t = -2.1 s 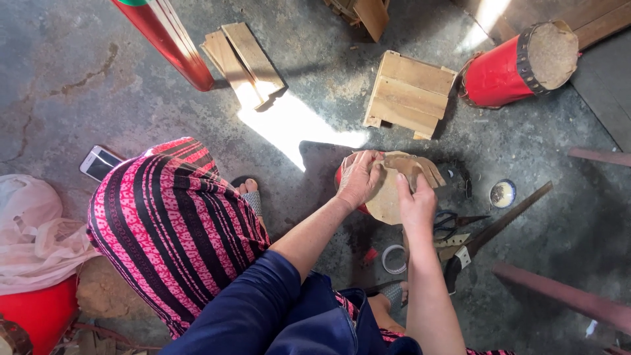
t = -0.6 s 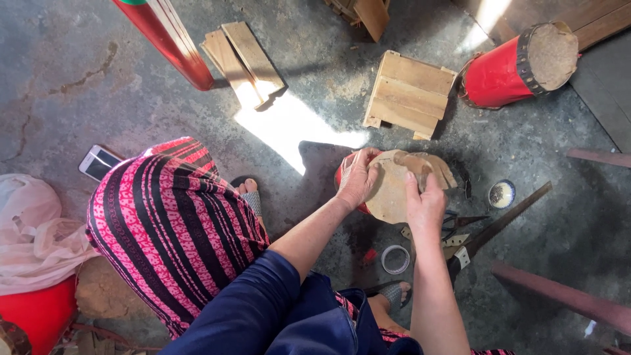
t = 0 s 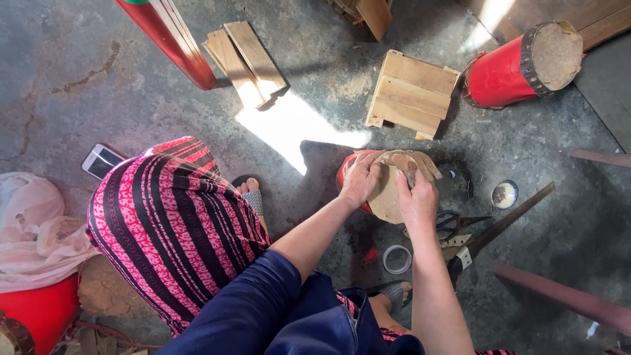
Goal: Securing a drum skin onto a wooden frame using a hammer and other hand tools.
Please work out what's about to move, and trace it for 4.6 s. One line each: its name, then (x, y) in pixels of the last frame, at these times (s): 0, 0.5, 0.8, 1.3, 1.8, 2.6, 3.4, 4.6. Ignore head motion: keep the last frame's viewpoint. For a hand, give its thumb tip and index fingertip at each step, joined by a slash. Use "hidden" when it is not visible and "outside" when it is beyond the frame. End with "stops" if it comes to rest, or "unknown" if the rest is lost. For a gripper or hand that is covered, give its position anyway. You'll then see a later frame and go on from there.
claw hammer: (410, 175) (410, 173) (429, 167) (433, 172) (428, 171) (410, 178) (412, 179) (458, 201)
right hand: (396, 172)/(408, 175) (395, 172)/(407, 174) (406, 164)/(416, 169) (411, 167)/(423, 178) (408, 169)/(417, 180) (396, 170)/(409, 169) (397, 173)/(407, 179) (437, 192)/(443, 193)

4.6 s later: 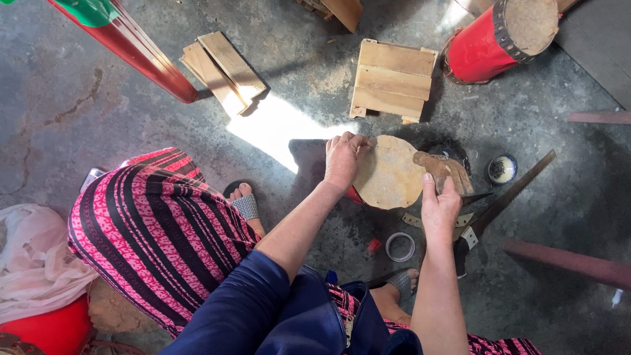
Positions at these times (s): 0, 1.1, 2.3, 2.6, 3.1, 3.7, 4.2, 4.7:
claw hammer: (440, 179) (443, 210) (418, 221) (417, 222) (416, 223) (425, 244) stops
small red drum with loose tan skin: (386, 173) (389, 174) (398, 172) (401, 173) (400, 172) stops
left hand: (368, 149)/(369, 148) (398, 226)/(403, 204) (404, 205)/(407, 198) (405, 206)/(412, 200) (402, 206)/(419, 198) (401, 203)/(415, 195) (403, 203)/(412, 195) (401, 203)/(408, 196)
right hand: (425, 174)/(434, 175) (430, 204)/(445, 204) (406, 219)/(414, 216) (405, 220)/(412, 217) (404, 220)/(411, 216) (435, 207)/(441, 199) (417, 205)/(418, 200) (415, 203)/(415, 200)

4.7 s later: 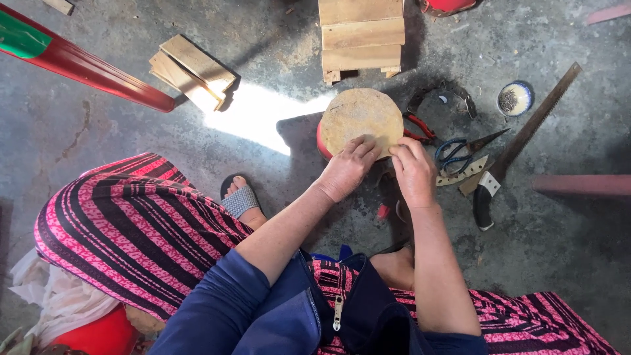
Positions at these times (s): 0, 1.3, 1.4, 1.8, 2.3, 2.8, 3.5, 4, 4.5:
claw hammer: (400, 195) hidden hidden hidden (405, 189) (444, 175) (439, 180) (426, 184) (423, 179)
left hand: (371, 157)/(377, 149) (369, 163)/(385, 148) (369, 163)/(384, 149) (369, 166)/(384, 150) (369, 165)/(385, 153) (369, 164)/(383, 152) (369, 163)/(380, 153) (332, 129)/(334, 110) (329, 120)/(322, 104)
right hand: (391, 154)/(390, 151) (398, 159)/(389, 149) (399, 159)/(388, 149) (413, 164)/(405, 148) (401, 204)/(414, 195) (427, 180)/(439, 183) (416, 187)/(436, 188) (410, 192)/(432, 196) (409, 190)/(428, 196)

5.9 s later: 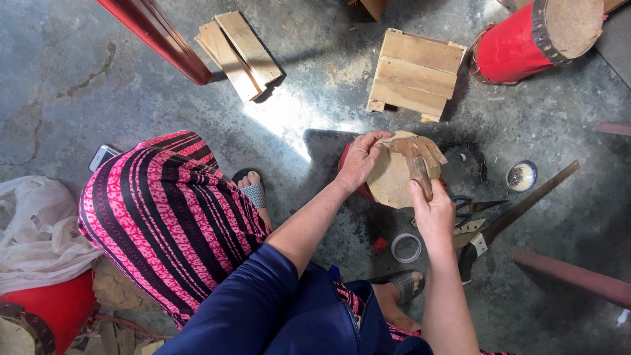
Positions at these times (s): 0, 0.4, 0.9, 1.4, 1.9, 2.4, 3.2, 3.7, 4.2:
claw hammer: (419, 173) (417, 170) (412, 171) (412, 171) (420, 178) (446, 195) (441, 199) (452, 248) (445, 242)
left hand: (382, 146)/(390, 136) (382, 147)/(392, 135) (381, 147)/(393, 132) (382, 148)/(395, 131) (384, 149)/(396, 133) (383, 152)/(395, 137) (401, 175)/(399, 138) stops
right hand: (410, 183)/(419, 191) (409, 181)/(415, 193) (405, 182)/(409, 195) (403, 182)/(406, 198) (414, 185)/(412, 201) (425, 203)/(436, 201) (419, 204)/(437, 203) (436, 252)/(451, 252) (431, 250)/(449, 253)

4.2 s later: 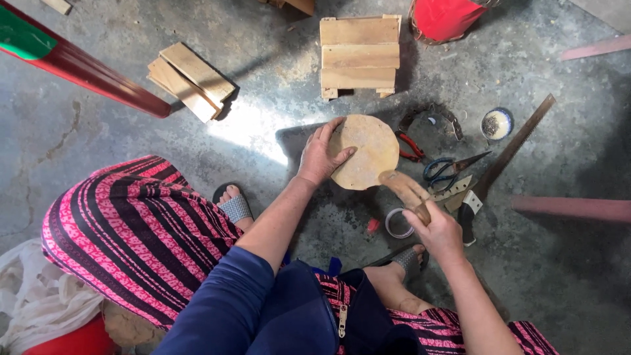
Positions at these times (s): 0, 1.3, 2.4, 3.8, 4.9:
claw hammer: (417, 205) (420, 206) (368, 150) stops
left hand: (355, 153)/(341, 118) (353, 151)/(342, 118) (336, 140)/(327, 110) (335, 145)/(330, 116) (332, 145)/(332, 120)
right hand: (404, 216)/(424, 215) (406, 215)/(421, 209) (360, 163)/(368, 176) (361, 163)/(369, 179) (353, 161)/(370, 166)

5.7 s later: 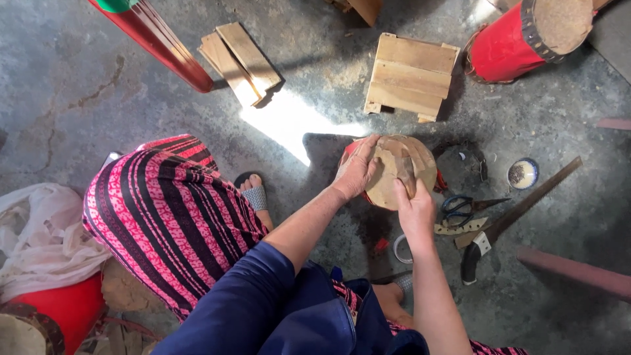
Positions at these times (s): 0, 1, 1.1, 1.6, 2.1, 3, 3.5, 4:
claw hammer: (406, 172) (407, 176) (418, 175) (425, 178) (400, 176) (399, 175) (475, 195) (464, 210)
left hand: (374, 162)/(378, 137) (375, 163)/(378, 138) (375, 163)/(378, 138) (375, 163)/(377, 139) (374, 163)/(376, 138) (371, 163)/(370, 135) (369, 153)/(366, 132) (399, 195)/(413, 164)
right hand: (396, 182)/(405, 192) (397, 185)/(407, 193) (402, 185)/(411, 192) (409, 183)/(412, 196) (392, 184)/(402, 191) (387, 184)/(403, 188) (459, 206)/(476, 209) (455, 221)/(471, 222)

